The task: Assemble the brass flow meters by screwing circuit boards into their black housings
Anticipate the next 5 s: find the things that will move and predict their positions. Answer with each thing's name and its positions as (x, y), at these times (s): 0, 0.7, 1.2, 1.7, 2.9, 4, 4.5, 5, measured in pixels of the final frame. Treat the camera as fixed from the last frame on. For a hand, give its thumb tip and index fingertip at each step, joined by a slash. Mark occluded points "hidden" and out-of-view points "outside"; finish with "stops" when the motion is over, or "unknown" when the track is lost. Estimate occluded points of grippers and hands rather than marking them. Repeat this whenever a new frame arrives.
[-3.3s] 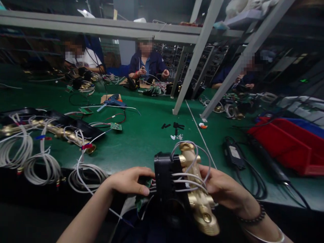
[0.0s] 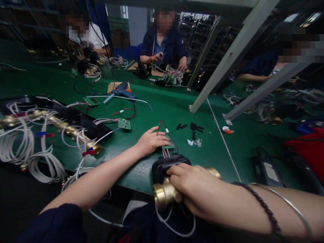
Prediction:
brass flow meter with black housing: (175, 182) (165, 169) (170, 166) (173, 166) (173, 169) stops
left hand: (162, 141)/(169, 144) (147, 183)/(153, 157) (163, 171)/(161, 156) (163, 171)/(161, 157) (165, 189)/(163, 160) (164, 184)/(161, 158) (165, 185)/(160, 157) (168, 185)/(160, 157)
right hand: (184, 193)/(174, 190) (195, 175)/(186, 162) (184, 168)/(180, 166) (200, 202)/(181, 194) (170, 189)/(165, 185) (177, 188)/(167, 182) (177, 188)/(168, 186) (180, 191)/(170, 190)

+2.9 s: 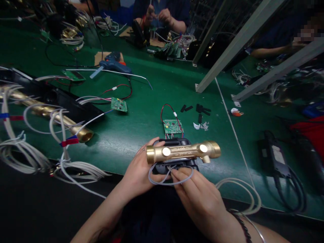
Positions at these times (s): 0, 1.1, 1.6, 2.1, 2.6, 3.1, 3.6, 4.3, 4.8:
brass flow meter with black housing: (178, 155) (179, 156) (179, 156) (179, 156) (179, 158) (181, 167) (177, 160) (178, 154) (178, 155)
green circuit board with red and black lead: (172, 126) (172, 126) (172, 126) (172, 126) (172, 126) (164, 122) stops
left hand: (169, 176)/(166, 145) (168, 171)/(165, 144) (169, 171)/(164, 143) (173, 173)/(163, 143) (170, 170)/(165, 143) (173, 176)/(163, 149) (170, 173)/(165, 143) (170, 172)/(161, 141) (172, 182)/(165, 145)
right hand: (178, 178)/(170, 174) (186, 178)/(174, 171) (186, 177)/(173, 175) (190, 182)/(176, 180) (227, 164)/(212, 174) (167, 131)/(160, 121) (168, 128)/(166, 120) (198, 194)/(193, 196) (174, 183)/(173, 197)

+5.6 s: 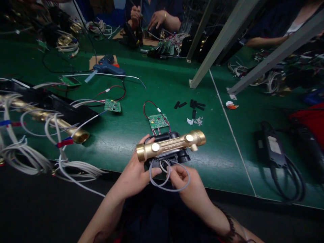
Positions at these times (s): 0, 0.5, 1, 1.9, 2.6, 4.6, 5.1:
brass flow meter with black housing: (169, 148) (168, 149) (169, 149) (169, 149) (169, 149) (156, 144) (158, 149)
left hand: (162, 169)/(156, 141) (162, 163)/(153, 139) (160, 162)/(154, 139) (162, 166)/(154, 139) (164, 167)/(153, 140) (158, 155)/(145, 136) (158, 157)/(148, 134)
right hand: (166, 167)/(171, 183) (169, 172)/(165, 181) (169, 170)/(166, 183) (171, 172)/(160, 171) (175, 178)/(165, 176) unknown

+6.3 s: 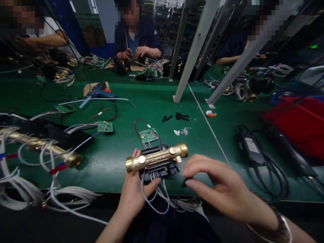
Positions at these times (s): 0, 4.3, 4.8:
black electric screwdriver: (295, 157) (292, 134) outside
right hand: (187, 177)/(181, 177) (277, 140)/(281, 131) outside

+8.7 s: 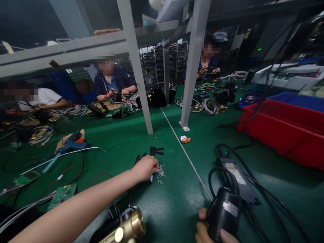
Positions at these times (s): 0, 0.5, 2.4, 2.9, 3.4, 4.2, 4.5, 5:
brass flow meter with black housing: (116, 231) (116, 231) hidden hidden outside outside outside outside
small silver screw: (159, 169) outside hidden hidden outside outside outside hidden
left hand: (157, 172)/(157, 173) outside unknown

